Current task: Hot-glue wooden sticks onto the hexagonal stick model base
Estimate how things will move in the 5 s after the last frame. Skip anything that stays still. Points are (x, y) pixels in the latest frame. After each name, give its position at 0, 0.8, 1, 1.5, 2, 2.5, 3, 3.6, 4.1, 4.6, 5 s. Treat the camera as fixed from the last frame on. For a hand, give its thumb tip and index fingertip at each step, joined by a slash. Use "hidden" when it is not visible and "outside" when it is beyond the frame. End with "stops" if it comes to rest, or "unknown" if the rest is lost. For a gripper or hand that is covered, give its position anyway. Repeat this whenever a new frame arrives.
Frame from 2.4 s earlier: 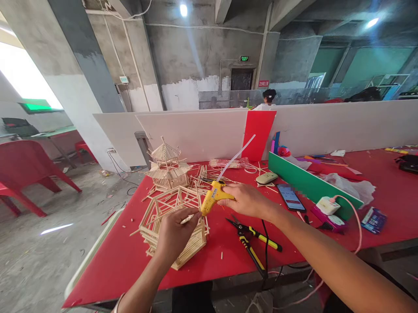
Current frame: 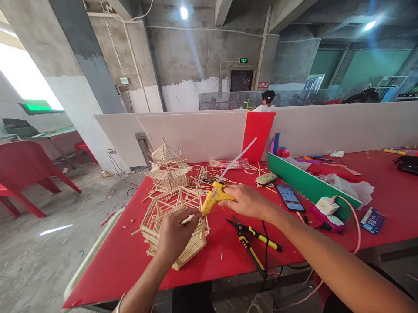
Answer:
yellow hot glue gun: (215, 197) (215, 196) (215, 196) (215, 196) (215, 196) (221, 187) (229, 194) (241, 228) (229, 262) outside (229, 260)
small bunch of short wooden sticks: (188, 219) (188, 219) (188, 219) (189, 219) (189, 218) (180, 219) (153, 236) (151, 291) outside outside outside
left hand: (198, 214)/(200, 214) (198, 214)/(200, 215) (198, 214)/(200, 214) (200, 214)/(200, 213) (202, 215)/(200, 211) (203, 218)/(192, 196) (181, 221)/(176, 209) (176, 264)/(177, 254) (163, 301)/(164, 286) outside outside
right hand: (219, 203)/(227, 201) (219, 203)/(227, 201) (219, 203)/(227, 201) (219, 203)/(227, 201) (219, 202)/(226, 201) (224, 193)/(228, 192) (233, 202)/(237, 201) (250, 247)/(244, 237) (241, 288)/(233, 269) outside (238, 292)/(234, 265)

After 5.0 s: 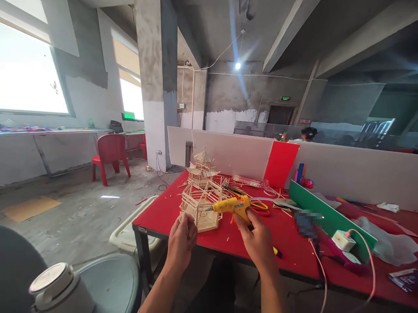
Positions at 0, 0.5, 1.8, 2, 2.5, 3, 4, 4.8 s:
yellow hot glue gun: (234, 206) (227, 218) (213, 228) (212, 226) (219, 227) (215, 224) (228, 212) (244, 192)
small bunch of short wooden sticks: (181, 218) (167, 211) (172, 215) (173, 217) (175, 222) (178, 203) hidden (208, 176)
left hand: (188, 212)/(191, 221) (171, 203)/(174, 209) (176, 209)/(179, 218) (176, 211)/(180, 220) (180, 215)/(183, 216) (182, 199)/(188, 202) unknown
right hand: (236, 216)/(237, 215) (224, 225)/(228, 223) (215, 230)/(217, 214) (214, 229)/(216, 215) (222, 229)/(223, 213) (216, 226)/(218, 218) (227, 214)/(227, 215) (241, 199)/(249, 193)

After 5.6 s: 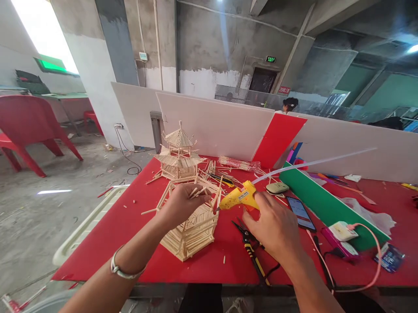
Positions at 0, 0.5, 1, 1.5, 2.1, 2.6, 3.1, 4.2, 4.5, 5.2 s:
yellow hot glue gun: (242, 197) (240, 197) (238, 196) (237, 194) (236, 193) (235, 192) (234, 192) (235, 193) stops
small bunch of short wooden sticks: (197, 192) (198, 192) (199, 193) (202, 195) (202, 198) (203, 198) (204, 199) (205, 200) stops
left hand: (212, 197)/(207, 203) (210, 196)/(208, 200) (209, 197)/(204, 204) (208, 199)/(206, 206) (207, 200)/(205, 208) (207, 201)/(201, 210) (207, 201)/(203, 210) (208, 202)/(207, 210) stops
right hand: (249, 208)/(252, 201) (249, 207)/(249, 199) (248, 204)/(249, 200) (246, 199)/(247, 196) (244, 197)/(243, 190) (243, 196)/(241, 190) (243, 194)/(240, 189) (243, 194)/(241, 189) stops

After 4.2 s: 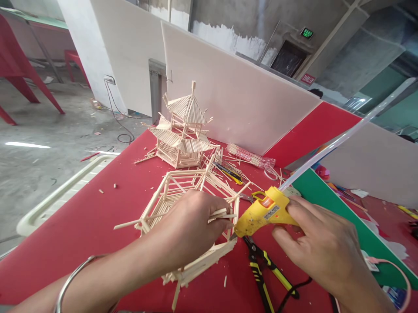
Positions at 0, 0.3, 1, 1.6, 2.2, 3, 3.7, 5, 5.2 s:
yellow hot glue gun: (266, 211) (266, 212) (269, 213) (276, 216) (275, 215) (276, 211) (309, 254) (279, 213) (286, 221)
small bunch of short wooden sticks: (221, 216) (221, 216) (224, 219) (228, 223) (221, 217) (223, 222) (227, 219) (229, 227) (229, 226)
left hand: (225, 221)/(223, 235) (226, 223)/(224, 237) (228, 225)/(227, 237) (228, 227)/(231, 238) (233, 223)/(224, 234) (227, 226)/(232, 239) (239, 225)/(230, 235) (227, 227)/(223, 244) (231, 224)/(224, 244)
right hand: (282, 219)/(279, 210) (283, 219)/(280, 212) (285, 221)/(282, 212) (285, 227)/(289, 216) (291, 230)/(291, 220) (286, 224)/(289, 214) (329, 271)/(330, 257) (281, 222)/(288, 216) (289, 228)/(295, 219)

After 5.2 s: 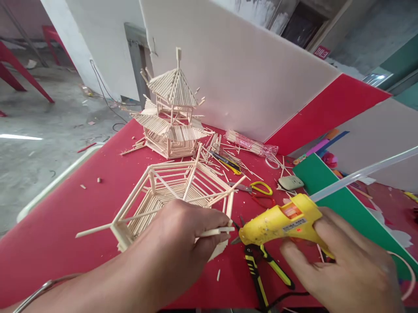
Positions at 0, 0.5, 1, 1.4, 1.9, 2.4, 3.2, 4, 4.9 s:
yellow hot glue gun: (286, 223) (314, 265) outside outside outside outside (280, 221) (268, 213) (270, 213)
small bunch of short wooden sticks: (216, 232) (210, 229) (212, 233) (214, 236) (216, 237) (216, 238) (205, 234) (211, 235) (213, 237)
left hand: (219, 230)/(209, 255) (217, 234)/(214, 244) (222, 236)/(209, 249) (227, 239)/(215, 250) (225, 239)/(207, 257) (228, 240)/(209, 259) (222, 233)/(195, 259) (207, 236)/(200, 259) (209, 239)/(198, 263)
right hand: (289, 232)/(297, 222) (325, 274)/(336, 260) outside outside outside outside/(374, 306) (293, 237)/(292, 223) (274, 219)/(278, 208) (275, 219)/(282, 214)

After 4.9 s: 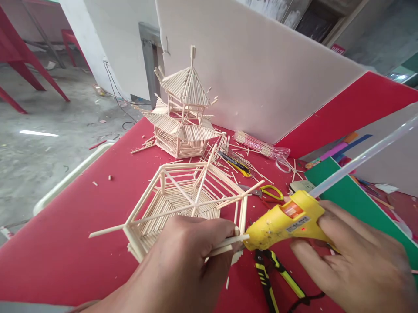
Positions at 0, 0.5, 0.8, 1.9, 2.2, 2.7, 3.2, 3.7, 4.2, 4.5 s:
yellow hot glue gun: (289, 221) (298, 221) (299, 228) (266, 263) (313, 307) stops
small bunch of short wooden sticks: (229, 244) (231, 245) (230, 242) (226, 242) (222, 236) (225, 239) stops
left hand: (224, 246)/(215, 272) (229, 244)/(227, 272) (233, 240)/(228, 267) (246, 253)/(227, 261) (241, 249)/(227, 254) (248, 254)/(231, 255) (246, 252)/(229, 255) (245, 252)/(228, 258) (244, 251)/(225, 260) (243, 250)/(224, 260)
right hand: (296, 228)/(304, 223) (301, 229)/(313, 222) (307, 239)/(314, 226) (270, 266)/(275, 249) (260, 277)/(251, 254) (253, 275)/(241, 257) (250, 271)/(233, 257) stops

